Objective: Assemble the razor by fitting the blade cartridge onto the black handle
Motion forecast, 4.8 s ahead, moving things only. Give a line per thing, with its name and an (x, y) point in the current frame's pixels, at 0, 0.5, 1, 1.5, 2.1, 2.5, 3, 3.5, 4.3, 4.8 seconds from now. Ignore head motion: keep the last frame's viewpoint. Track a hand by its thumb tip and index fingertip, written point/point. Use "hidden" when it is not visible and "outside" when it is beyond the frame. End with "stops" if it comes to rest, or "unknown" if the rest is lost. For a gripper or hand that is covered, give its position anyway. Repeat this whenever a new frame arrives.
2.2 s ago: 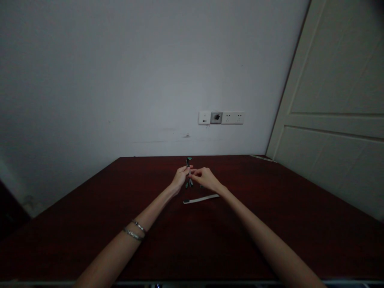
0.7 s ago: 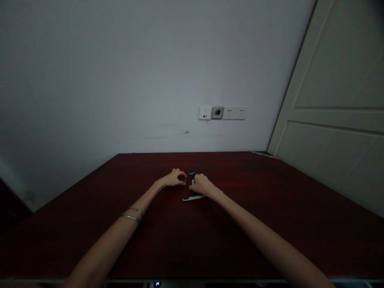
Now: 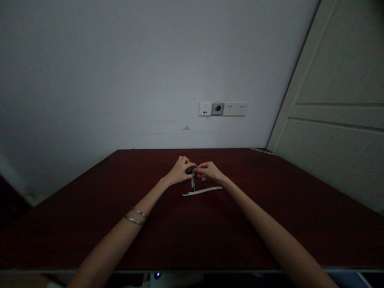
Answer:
black and silver razor handle: (193, 182) (194, 181) (193, 180) (193, 183) (193, 182) (193, 182) (193, 182) (193, 182) (192, 178) (244, 172)
white toothbrush: (203, 190) (203, 190) (203, 190) (203, 190) (203, 190) (203, 190) (203, 190) (201, 191) (231, 176) (265, 172)
left hand: (194, 175)/(197, 167) (193, 171)/(193, 167) (192, 170)/(193, 172) (194, 175)/(195, 176) (192, 172)/(192, 173) (192, 173)/(193, 174) (191, 171)/(192, 172) (188, 177)/(185, 181) (193, 176)/(190, 178) (248, 171)/(241, 165)
right hand: (195, 170)/(195, 172) (197, 165)/(198, 167) (196, 167)/(195, 166) (196, 173)/(196, 174) (204, 173)/(203, 175) (203, 174)/(202, 175) (203, 170)/(202, 171) (209, 190)/(207, 188) (242, 182)/(241, 185) (267, 177)/(268, 180)

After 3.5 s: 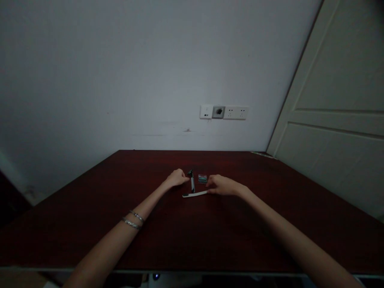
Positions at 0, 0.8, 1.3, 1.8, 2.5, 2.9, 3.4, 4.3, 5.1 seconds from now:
black and silver razor handle: (192, 183) (192, 180) (243, 175) (255, 182) stops
razor blade cartridge: (190, 172) (191, 169) hidden hidden (250, 172) stops
white toothbrush: (201, 193) (230, 179) (263, 176) (264, 180) (261, 178) (266, 183) stops
clear plastic cartridge case: (203, 178) (203, 178) (203, 178) (203, 178) (203, 178) (203, 178) (203, 178) (273, 179) (270, 178)
left hand: (189, 179)/(185, 182) (194, 178)/(190, 179) (248, 174)/(241, 168) (259, 179)/(253, 174) (254, 174)/(244, 171) (212, 155)/(211, 161) (189, 161)/(189, 168) (191, 162)/(190, 171) (191, 162)/(191, 172)
right hand: (209, 192)/(207, 190) (242, 185)/(241, 188) (267, 180)/(267, 183) (267, 184)/(268, 186) (262, 176)/(262, 179) (221, 179)/(221, 175) (202, 184)/(199, 173) (276, 183)/(269, 170) (269, 178)/(267, 174)

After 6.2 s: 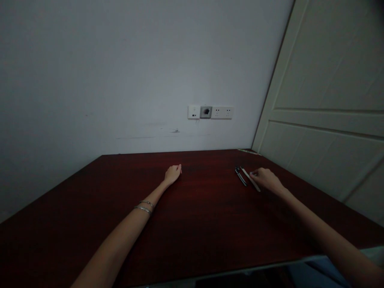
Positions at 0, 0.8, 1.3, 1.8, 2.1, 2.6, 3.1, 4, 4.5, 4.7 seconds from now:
black and silver razor handle: (241, 178) (241, 178) (241, 178) (241, 178) (241, 178) (241, 178) (239, 175) (221, 160) (199, 163) (197, 163)
razor blade cartridge: (238, 170) (238, 170) (238, 170) (238, 170) (238, 170) (238, 170) (238, 170) (217, 151) (194, 151) (191, 153)
left hand: (181, 165)/(181, 174) (169, 171)/(169, 171) (168, 174)/(170, 170) (166, 175)/(170, 172) (166, 175)/(170, 172) (166, 175)/(169, 172) (166, 175)/(169, 171) (178, 162)/(179, 164) (198, 158)/(198, 165) (199, 159)/(198, 167)
right hand: (250, 175)/(251, 177) (205, 174)/(205, 168) (207, 175)/(205, 171) (209, 176)/(205, 171) (208, 176)/(205, 171) (234, 169)/(238, 168) (239, 175)/(241, 175) (222, 161)/(222, 162) (198, 164)/(200, 162) (197, 165)/(199, 163)

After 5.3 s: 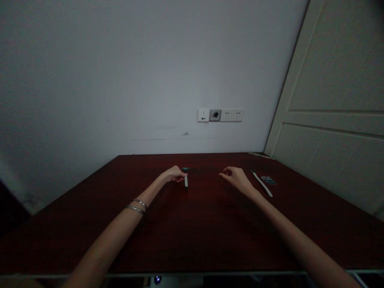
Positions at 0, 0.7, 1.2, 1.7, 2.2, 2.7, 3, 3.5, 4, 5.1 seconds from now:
white toothbrush: (262, 184) (262, 183) (262, 183) (261, 182) (234, 174) (205, 176) (199, 181) (192, 183) (193, 183) (195, 187)
left hand: (190, 176)/(184, 178) (185, 180)/(181, 181) (186, 180)/(181, 182) (185, 173)/(182, 179) (198, 171)/(197, 176) (204, 168)/(201, 176) (200, 171)/(196, 178) (186, 168)/(185, 176) (182, 167)/(182, 174) (191, 169)/(191, 174)
right hand: (221, 174)/(223, 174) (239, 177)/(240, 180) (258, 183)/(265, 186) (260, 184)/(264, 185) (234, 178)/(240, 182) (207, 183)/(210, 183) (200, 187)/(204, 190) (193, 188)/(196, 189) (193, 187)/(198, 188) (275, 185)/(263, 173)

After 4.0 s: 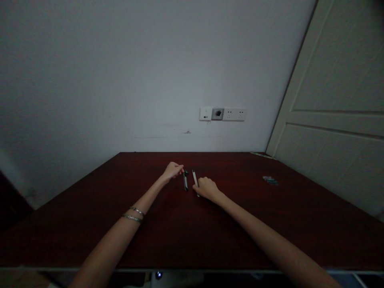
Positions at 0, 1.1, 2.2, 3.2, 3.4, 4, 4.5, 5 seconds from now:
clear plastic cartridge case: (271, 181) (273, 179) (219, 174) (206, 178) stops
left hand: (184, 165)/(184, 173) (193, 167)/(192, 173) (215, 185)/(213, 170) (208, 184)/(204, 176) (208, 185)/(205, 171) (181, 173)/(182, 171) (188, 179)/(182, 183) (187, 182)/(184, 184)
right hand: (194, 186)/(199, 187) (277, 185)/(265, 173) (225, 180)/(219, 162) (219, 183)/(217, 167) (218, 183)/(216, 168) (209, 185)/(206, 169) (207, 180)/(206, 168) (210, 177)/(207, 169)

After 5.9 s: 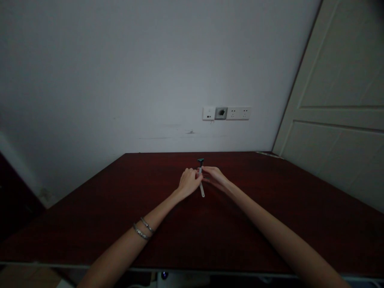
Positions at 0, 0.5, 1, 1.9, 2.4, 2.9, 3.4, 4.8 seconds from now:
black and silver razor handle: (200, 171) (206, 173) (205, 178) (206, 179) (206, 180) (206, 170) (199, 166) (193, 162)
razor blade cartridge: (201, 160) (204, 159) (198, 167) (192, 171) (189, 175) (186, 178) hidden hidden
white toothbrush: (202, 188) (202, 188) (202, 188) (202, 188) (202, 188) (202, 188) (202, 188) (210, 182)
left hand: (201, 174)/(199, 179) (190, 158)/(195, 162) (193, 159)/(204, 162) (191, 160)/(202, 163) (190, 168)/(192, 167) (188, 165)/(191, 164) (203, 169)/(203, 166) (198, 162)/(197, 163)
right hand: (201, 167)/(199, 169) (203, 165)/(203, 167) (202, 166)/(202, 175) (202, 166)/(202, 176) (203, 167)/(200, 175) (204, 165)/(202, 166) (198, 163)/(199, 160) (198, 168)/(197, 170)

